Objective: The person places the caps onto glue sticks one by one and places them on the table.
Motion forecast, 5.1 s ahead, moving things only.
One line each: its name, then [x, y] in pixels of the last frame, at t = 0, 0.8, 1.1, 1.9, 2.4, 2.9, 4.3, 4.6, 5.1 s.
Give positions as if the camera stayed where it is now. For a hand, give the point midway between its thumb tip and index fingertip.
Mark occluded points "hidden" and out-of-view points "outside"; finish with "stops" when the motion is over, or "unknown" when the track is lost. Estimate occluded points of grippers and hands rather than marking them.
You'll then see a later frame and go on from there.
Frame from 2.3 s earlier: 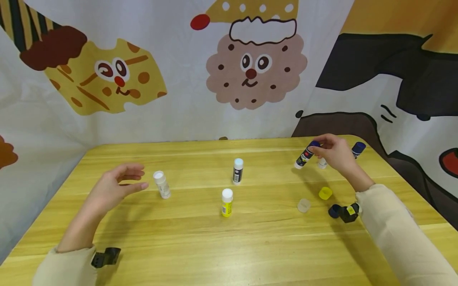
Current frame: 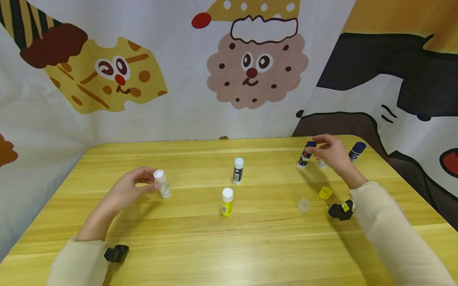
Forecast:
translucent cap: [303, 205] [303, 205] [303, 205] [303, 205] [303, 205] [304, 205] [306, 200] [307, 195] [302, 188]
left hand: [159, 178] [161, 178] [162, 178] [163, 180] [163, 180] [164, 180] [168, 178] [169, 178] [174, 178]
right hand: [312, 144] [318, 150] [315, 155] [309, 181] [307, 196] [305, 203] [308, 201] [308, 197] [303, 189]

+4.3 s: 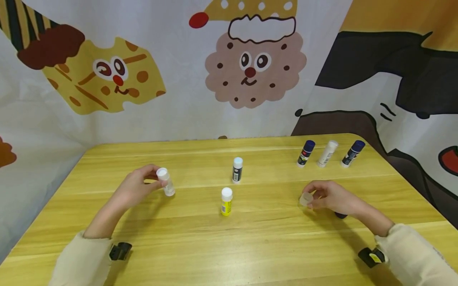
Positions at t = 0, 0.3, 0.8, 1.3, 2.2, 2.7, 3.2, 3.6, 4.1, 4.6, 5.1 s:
white glue stick: [166, 182] [167, 182] [170, 183] [176, 185] [183, 186] [190, 185] [205, 181] [209, 180] [216, 181] [218, 182] [221, 184]
translucent cap: [306, 199] [306, 194] [301, 187] [291, 181] [273, 175] [264, 172] [258, 172] [255, 173] [251, 174] [246, 177] [243, 177]
left hand: [167, 179] [168, 178] [173, 178] [180, 179] [191, 181] [199, 180] [214, 180] [217, 181] [225, 182] [226, 183] [229, 186]
right hand: [307, 200] [307, 196] [302, 188] [290, 183] [271, 177] [263, 174] [256, 175] [253, 175] [250, 176] [245, 179] [242, 180]

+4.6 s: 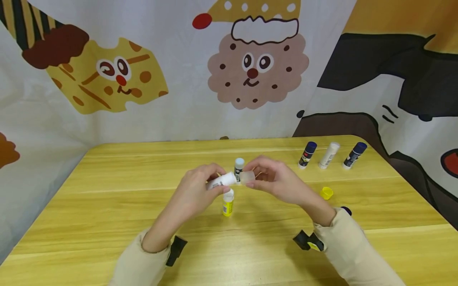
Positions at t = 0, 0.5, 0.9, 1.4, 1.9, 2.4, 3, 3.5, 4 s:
translucent cap: [248, 177] [245, 178] [244, 179] [243, 182] [241, 184] [240, 185] [239, 184] [238, 180] [227, 173]
right hand: [246, 180] [244, 181] [242, 182] [241, 185] [239, 187] [237, 188] [237, 187] [240, 183] [248, 177]

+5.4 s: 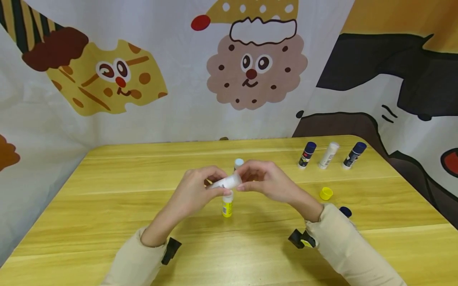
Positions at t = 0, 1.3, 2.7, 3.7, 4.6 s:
white glue stick: [223, 184] [245, 172] [284, 160] [285, 157] [284, 156]
translucent cap: [236, 180] [261, 163] [291, 150] [289, 147] [287, 146]
left hand: [231, 188] [214, 181] [207, 186] [220, 192] [225, 194]
right hand: [237, 183] [261, 167] [291, 152] [290, 147] [288, 146]

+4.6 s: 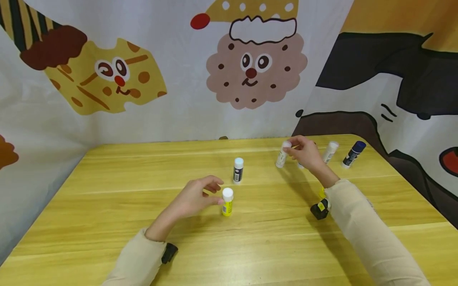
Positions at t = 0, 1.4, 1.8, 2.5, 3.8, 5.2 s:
yellow cap: [323, 192] [323, 192] [323, 192] [323, 192] [321, 193] [299, 182]
left hand: [225, 193] [229, 198] stops
right hand: [287, 145] [298, 149] [306, 153] [317, 165] [316, 186] [301, 177]

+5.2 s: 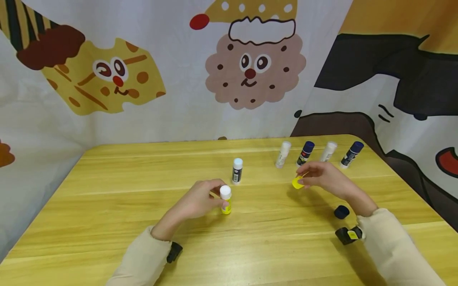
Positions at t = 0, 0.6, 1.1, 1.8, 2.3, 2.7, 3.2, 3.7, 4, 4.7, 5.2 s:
yellow cap: [298, 183] [282, 180] [273, 179] [266, 180] [260, 179] [255, 181] [250, 187] [250, 189] [250, 189] [248, 189] [247, 192]
left hand: [230, 200] [231, 198] [232, 197] [232, 196] [235, 197] [237, 199] [238, 199] [239, 200] stops
right hand: [300, 177] [285, 176] [276, 178] [266, 178] [261, 180] [255, 183] [250, 189] [248, 191] [247, 192] [247, 193] [246, 195]

